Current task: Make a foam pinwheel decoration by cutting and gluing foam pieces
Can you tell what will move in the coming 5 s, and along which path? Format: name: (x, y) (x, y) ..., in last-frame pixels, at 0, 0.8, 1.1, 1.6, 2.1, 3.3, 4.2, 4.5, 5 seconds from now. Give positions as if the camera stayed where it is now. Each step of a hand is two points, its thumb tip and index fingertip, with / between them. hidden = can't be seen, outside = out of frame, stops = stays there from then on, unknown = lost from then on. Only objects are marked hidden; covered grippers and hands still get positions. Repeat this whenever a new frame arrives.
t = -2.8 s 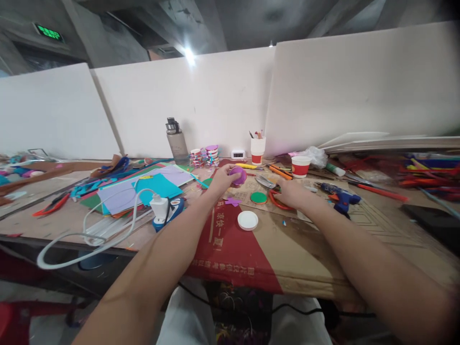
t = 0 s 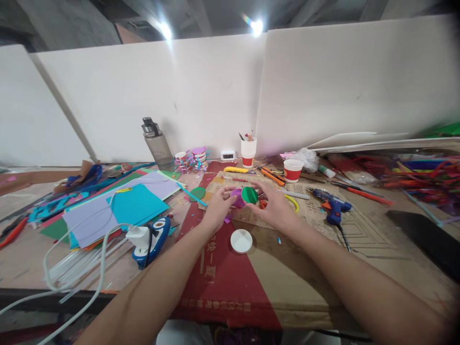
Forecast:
green foam circle with orange back: (249, 196) (248, 195) (247, 196) (247, 199) (230, 190) (243, 193) hidden hidden hidden
white round paper cup base: (241, 241) (241, 241) (241, 241) (241, 241) (242, 242) (253, 197) (251, 191) stops
left hand: (242, 195)/(237, 189) (243, 191)/(246, 189) (249, 194)/(250, 188) (252, 199)/(251, 192) (233, 190)/(231, 186) (253, 202)/(252, 189) (243, 192)/(249, 181) (244, 192)/(249, 178) (244, 192)/(248, 177)
right hand: (248, 203)/(248, 182) (251, 203)/(242, 185) (251, 204)/(242, 188) (251, 194)/(251, 195) (245, 256)/(231, 232) (256, 191)/(254, 189) (250, 200)/(253, 185) (253, 201)/(253, 184) (251, 202)/(251, 187)

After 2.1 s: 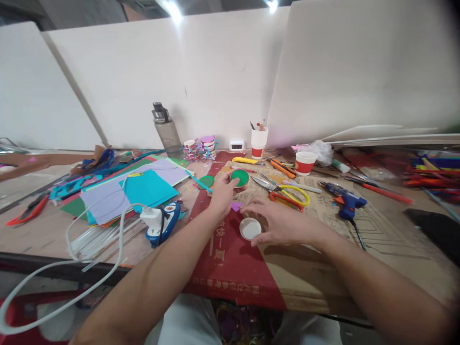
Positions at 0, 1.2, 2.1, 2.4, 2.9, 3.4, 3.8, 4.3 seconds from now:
green foam circle with orange back: (239, 178) (252, 182) hidden hidden hidden hidden hidden hidden
white round paper cup base: (250, 229) (263, 186) (262, 179) (261, 179) (260, 182) (260, 182) (252, 182) (254, 183)
left hand: (242, 178)/(240, 174) (263, 191)/(262, 178) (254, 180)/(260, 170) (255, 180)/(260, 166) (255, 180)/(259, 165) (256, 180)/(261, 173) (251, 179)/(260, 178) (259, 181)/(258, 175)
right hand: (253, 243)/(240, 219) (267, 180)/(264, 178) (260, 189)/(265, 174) (263, 190)/(265, 173) (261, 190)/(262, 176) (258, 190)/(261, 175) (256, 192)/(259, 173) (260, 189)/(258, 174)

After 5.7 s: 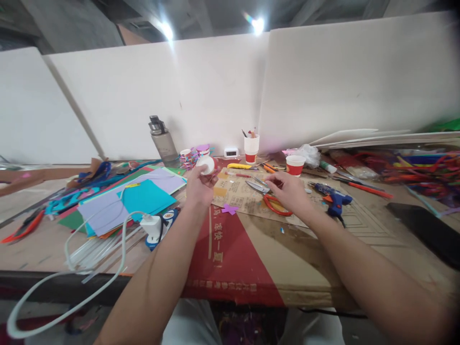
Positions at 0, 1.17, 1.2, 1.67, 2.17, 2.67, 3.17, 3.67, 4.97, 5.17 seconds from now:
white round paper cup base: (206, 166) (277, 224) (277, 225) (276, 227) (249, 191) (230, 183) (237, 185) (238, 184) (243, 184) (245, 187)
red and yellow scissors: (273, 198) (273, 198) (273, 198) (268, 194) (265, 201) (263, 209) stops
teal pen: hidden hidden hidden hidden hidden (267, 184) (261, 181) (276, 166) (270, 188) (269, 191)
left hand: (208, 167)/(207, 162) (270, 231)/(282, 224) (270, 231)/(282, 224) (269, 235)/(281, 229) (248, 194)/(252, 186) (234, 182)/(233, 178) (240, 184)/(239, 178) (243, 185)/(241, 180) (251, 186)/(252, 180) (253, 189)/(255, 182)
right hand: (268, 182)/(265, 184) (282, 168)/(279, 169) (282, 168)/(279, 169) (274, 194)/(274, 190) unknown

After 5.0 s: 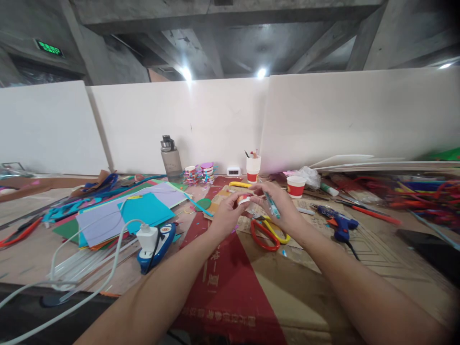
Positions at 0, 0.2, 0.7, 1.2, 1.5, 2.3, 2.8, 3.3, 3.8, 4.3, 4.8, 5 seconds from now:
white round paper cup base: (245, 199) (247, 203) (233, 197) (242, 197) (243, 198) (244, 199) (244, 200) (246, 201) (247, 203) (247, 203) (245, 200) (238, 195)
teal pen: (272, 204) (271, 206) (295, 204) (291, 191) (293, 191) (288, 191) (286, 189) (288, 191) (286, 192) (285, 192) (295, 189) (290, 193)
left hand: (253, 202)/(254, 196) (255, 205)/(257, 198) (239, 193)/(237, 191) (249, 198)/(249, 192) (250, 198)/(252, 193) (252, 200)/(254, 193) (251, 201)/(254, 193) (252, 203)/(256, 194) (254, 204)/(258, 196) (255, 204)/(260, 197) (251, 198)/(252, 194) (240, 189)/(239, 188)
right hand: (251, 196)/(249, 193) (252, 195)/(252, 200) (262, 185)/(255, 193) (259, 183)/(254, 186) (257, 187)/(258, 191) (254, 192)/(256, 197) (254, 193)/(257, 200) (255, 193)/(256, 198) (253, 195)/(254, 200) (252, 195)/(255, 201) (260, 188)/(261, 194) (261, 184)/(259, 187)

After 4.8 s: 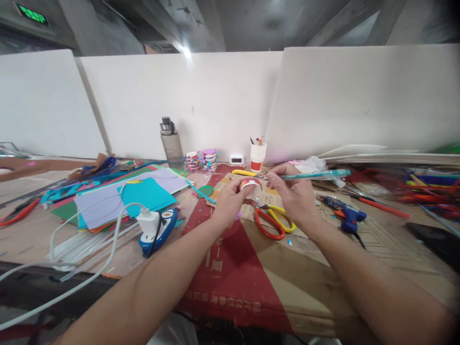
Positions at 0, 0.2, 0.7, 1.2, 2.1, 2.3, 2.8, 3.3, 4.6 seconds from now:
white round paper cup base: (251, 187) (243, 181) (250, 181) (251, 189) stops
teal pen: (310, 175) (302, 180) (281, 193) (274, 196) (307, 189) (304, 191) (304, 193) (306, 188) (308, 182)
left hand: (257, 185)/(258, 181) (246, 175)/(244, 174) (252, 178)/(245, 179) (263, 195)/(255, 189) (257, 186)/(254, 180) (256, 187)/(257, 180) (256, 188)/(261, 181) (257, 189)/(260, 182) (255, 188)/(256, 182)
right hand: (269, 174)/(269, 181) (270, 170)/(266, 173) (258, 182)/(261, 170) (259, 191)/(254, 177) (265, 179)/(267, 186) (264, 181)/(266, 187) (263, 182)/(265, 189) (266, 184)/(270, 193) (275, 171)/(271, 175)

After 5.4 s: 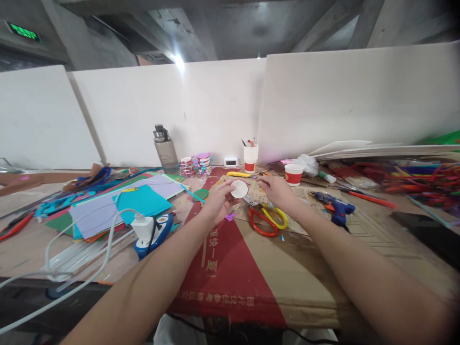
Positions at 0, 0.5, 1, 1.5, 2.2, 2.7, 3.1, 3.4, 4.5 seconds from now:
green foam circle with orange back: hidden hidden hidden (239, 188) (229, 185) (236, 191) (237, 189) (240, 189) (238, 185)
white round paper cup base: (239, 189) (250, 190) (247, 190) (259, 179) (240, 241) stops
left hand: (238, 186)/(239, 182) (248, 187)/(250, 180) (242, 181)/(250, 184) (234, 178)/(246, 182) (221, 173)/(238, 182) (235, 181)/(246, 187) (234, 174)/(244, 183) (234, 174)/(247, 186) (234, 174)/(241, 183)
right hand: (261, 185)/(255, 184) (254, 185)/(248, 181) (255, 183)/(253, 186) (267, 176)/(266, 176) (244, 227)/(246, 228) (247, 193)/(245, 190) (246, 192)/(247, 190) (245, 189)/(250, 191) (245, 187)/(248, 189)

